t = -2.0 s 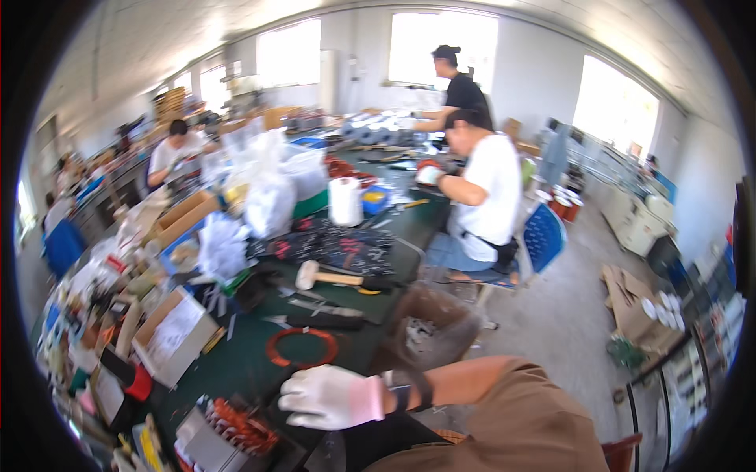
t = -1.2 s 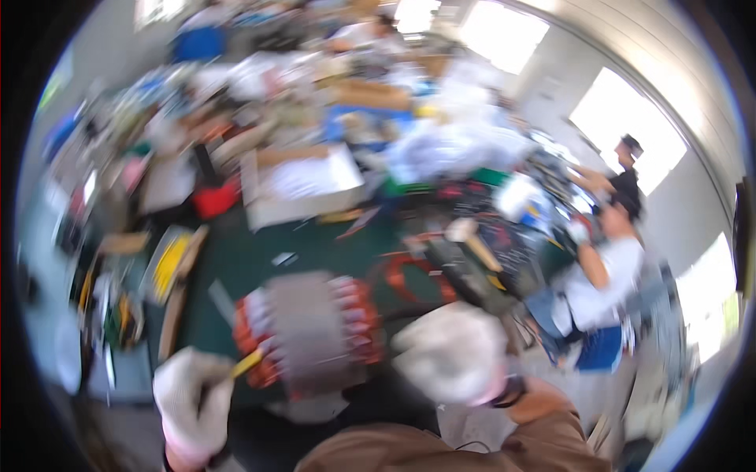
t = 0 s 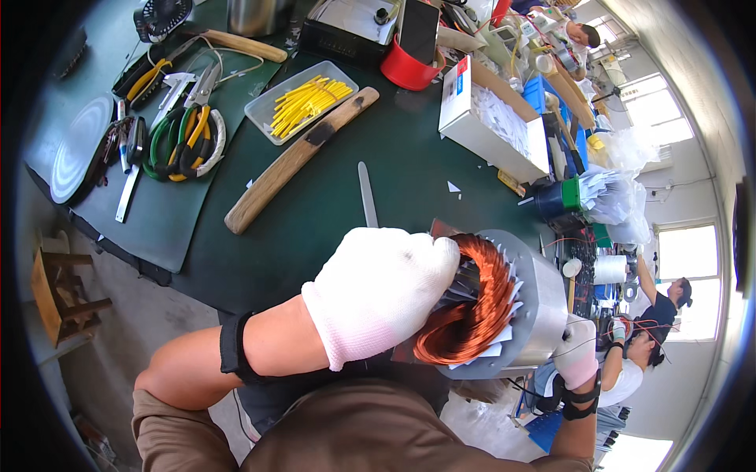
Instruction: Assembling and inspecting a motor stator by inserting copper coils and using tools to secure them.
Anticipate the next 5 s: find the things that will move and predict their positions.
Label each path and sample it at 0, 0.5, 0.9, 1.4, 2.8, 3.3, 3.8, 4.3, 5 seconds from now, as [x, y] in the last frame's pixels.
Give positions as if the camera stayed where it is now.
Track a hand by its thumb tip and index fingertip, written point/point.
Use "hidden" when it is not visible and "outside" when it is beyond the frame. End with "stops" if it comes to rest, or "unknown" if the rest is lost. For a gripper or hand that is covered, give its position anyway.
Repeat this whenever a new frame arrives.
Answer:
motor stator with copper windings: [494, 304] [470, 297] [441, 278] [457, 280] [497, 303] [477, 298] [461, 279] [493, 269] [544, 309]
metal stator stand: [423, 295] [423, 295] [423, 295] [423, 295] [423, 295] [423, 295] [423, 295] [423, 295] [446, 331]
flat gray plastic tool: [367, 195] [367, 195] [367, 195] [367, 214] hidden [352, 213] stops
left hand: [436, 276]/[423, 271] [410, 267]/[384, 263] [377, 254]/[383, 233] [349, 225]/[377, 208] [413, 294]/[412, 280] [423, 266]/[411, 245] [389, 230]/[397, 186] [398, 195]/[407, 146] [370, 327]/[363, 311]
right hand: [554, 334]/[553, 330] [531, 328]/[546, 330] [530, 322]/[540, 323] [564, 316]/[560, 331] [588, 255]/[565, 243] [508, 279]/[499, 271] [454, 274]/[464, 262] [467, 259]/[486, 251] [562, 304]/[562, 301]

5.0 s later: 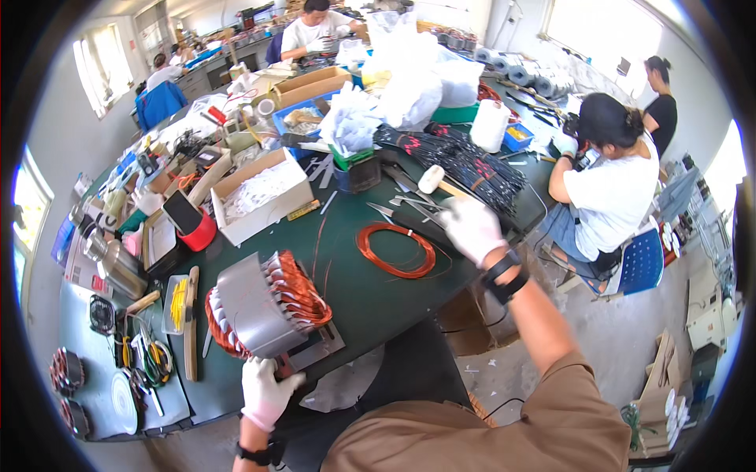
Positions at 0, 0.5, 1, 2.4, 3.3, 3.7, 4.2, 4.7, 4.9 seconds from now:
motor stator with copper windings: [265, 304] [265, 304] [265, 304] [290, 278] [243, 286] stops
metal stator stand: [310, 348] [292, 332] stops
white-headed mallet: [449, 189] [475, 171] [470, 180] [449, 288] [385, 267] [366, 258] [348, 241] [357, 254] [434, 217]
flat wooden stick: [190, 322] [190, 322] [231, 356] [367, 304] [335, 300] [338, 302] [325, 365] [202, 306] [202, 306]
left hand: [298, 377]/[280, 372] [230, 346]/[214, 344] [233, 407]/[216, 395] [367, 340]/[349, 313] [381, 314]/[378, 313] [385, 316]/[380, 317] [312, 386]/[303, 377] [253, 372]/[239, 354] [303, 352]/[287, 330]
right hand: [447, 217]/[451, 214] [491, 208]/[495, 205] [447, 261]/[450, 260] [417, 361]/[410, 339] [436, 298]/[434, 274] [420, 282]/[425, 267] [364, 290]/[373, 298] [389, 299]/[394, 298] [464, 256]/[467, 237]

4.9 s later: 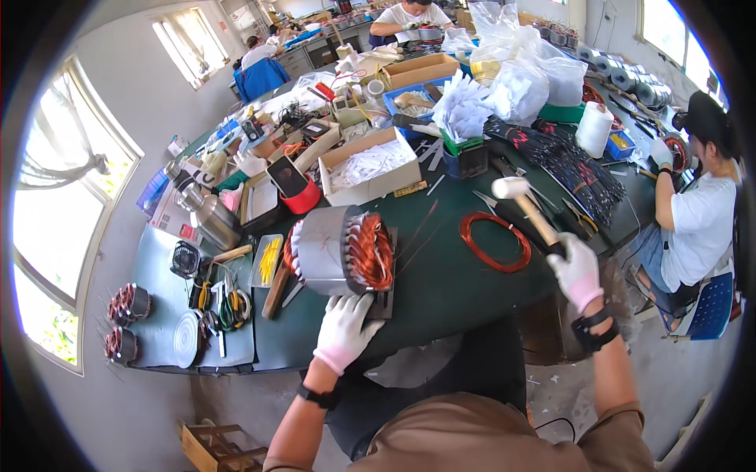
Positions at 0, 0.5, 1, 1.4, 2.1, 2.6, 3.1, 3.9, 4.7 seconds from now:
motor stator with copper windings: [338, 250] [357, 272] [357, 271] [355, 272] [354, 280] [354, 268] stops
metal stator stand: [378, 301] [388, 320] [398, 320] stops
white-headed mallet: [532, 214] [560, 205] stops
copper wire coil: [495, 242] [495, 242] [495, 242] [495, 242] [489, 248] [439, 313] [428, 301] [397, 298] [378, 314]
left hand: [382, 324]/[372, 300] [403, 344]/[393, 326] [317, 291]/[327, 285] [297, 296]/[318, 285] [311, 330]/[310, 322] [395, 334]/[396, 329] [372, 300]/[377, 317] [370, 300]/[373, 290] [340, 302]/[346, 326]
right hand: [554, 257]/[559, 239] [443, 273]/[448, 255] [397, 278]/[405, 263] [400, 279]/[403, 264] [504, 228]/[507, 227] [446, 368]/[437, 357] [493, 278]/[484, 268] [422, 279]/[416, 245] [409, 328]/[391, 274]

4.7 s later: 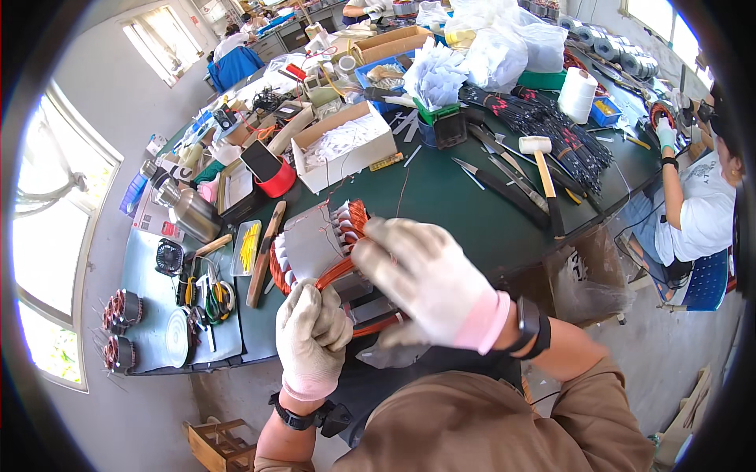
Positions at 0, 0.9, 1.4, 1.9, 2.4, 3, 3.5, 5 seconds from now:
copper wire coil: [352, 295] [386, 277] [395, 283] [374, 281] [374, 283] [401, 292] [372, 310] [389, 300]
left hand: [309, 285]/[318, 310] [317, 279]/[344, 293] [345, 295]/[370, 313] [301, 291]/[323, 281] [302, 293]/[324, 277] [347, 291]/[363, 306] [346, 313]/[340, 303] [326, 332]/[320, 304]
right hand: [388, 307]/[362, 250] [418, 322]/[418, 313] [438, 301]/[442, 297] [610, 251]/[608, 246] [616, 242]/[617, 236] [479, 279]/[481, 255] [383, 307]/[364, 288] [400, 345]/[374, 266]

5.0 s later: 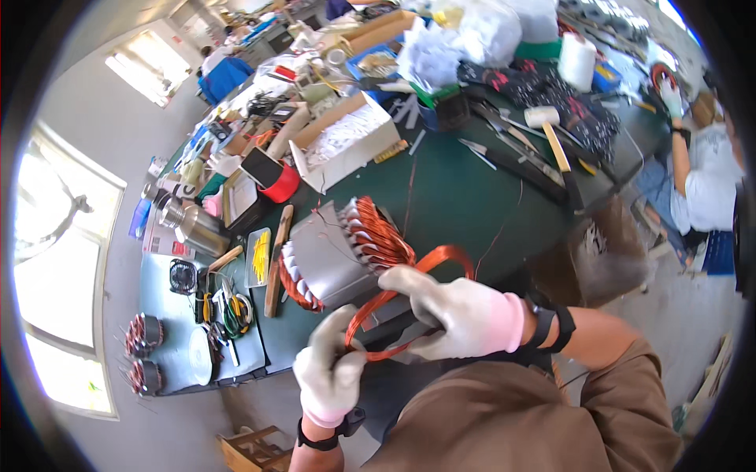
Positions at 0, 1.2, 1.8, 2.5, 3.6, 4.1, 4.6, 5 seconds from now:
copper wire coil: [408, 301] [412, 244] [412, 247] hidden hidden hidden hidden hidden
left hand: [345, 341]/[336, 313] [281, 287]/[301, 257] [281, 287]/[303, 257] [290, 288]/[306, 251] [338, 301]/[312, 273] [341, 305]/[303, 262] [320, 312]/[301, 267] [319, 272]/[327, 252]
right hand: [423, 347]/[387, 268] [401, 275]/[403, 245] [395, 276]/[397, 254] [387, 287]/[383, 271] [394, 272]/[398, 228] [393, 280]/[378, 234] [386, 273]/[383, 222] [377, 234]/[381, 233]

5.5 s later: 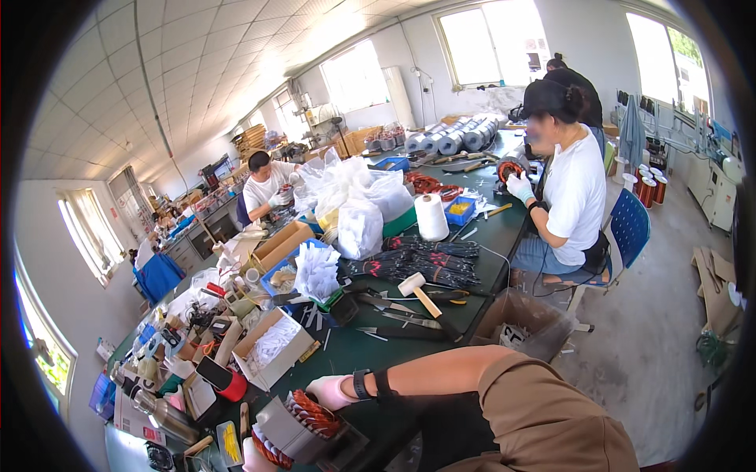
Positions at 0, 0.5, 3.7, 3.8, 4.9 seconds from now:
motor stator with copper windings: [293, 431] [294, 430] [339, 411] [346, 409] [335, 425]
left hand: [269, 423]/[279, 412] [259, 427]/[268, 412] [308, 448]/[300, 441] [310, 449]/[303, 441] [301, 447]/[293, 445]
right hand: [316, 410]/[314, 401] [308, 402]/[309, 396] [369, 379]/[359, 377] [387, 375]/[369, 373] [393, 414]/[391, 414]

